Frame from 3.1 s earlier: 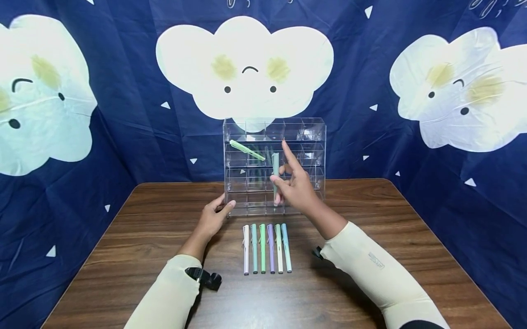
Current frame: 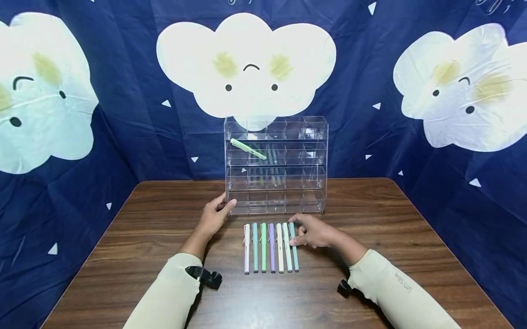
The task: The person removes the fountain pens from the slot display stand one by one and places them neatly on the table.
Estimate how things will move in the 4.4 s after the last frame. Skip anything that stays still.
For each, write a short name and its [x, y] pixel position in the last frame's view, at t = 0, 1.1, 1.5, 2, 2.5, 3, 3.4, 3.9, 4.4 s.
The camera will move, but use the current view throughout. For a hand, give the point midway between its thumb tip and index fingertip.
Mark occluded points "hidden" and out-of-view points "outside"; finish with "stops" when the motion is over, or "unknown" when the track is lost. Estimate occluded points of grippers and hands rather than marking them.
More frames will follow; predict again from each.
right hand: [282, 233] [281, 220] [275, 195] [265, 156] [248, 147] [238, 145] [236, 146] [235, 147] [234, 140]

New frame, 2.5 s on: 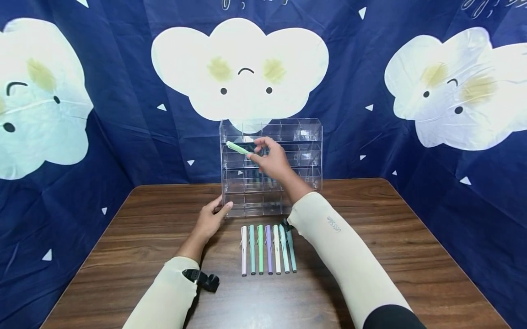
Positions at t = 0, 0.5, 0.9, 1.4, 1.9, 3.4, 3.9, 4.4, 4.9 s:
light green fountain pen: [244, 152] [244, 151] [244, 151] [243, 151] [243, 144] [270, 161] [283, 186] [295, 208] [300, 227]
right hand: [244, 149] [233, 148] [231, 148] [231, 149] [230, 143] [260, 162] [274, 178] [288, 194] [291, 214]

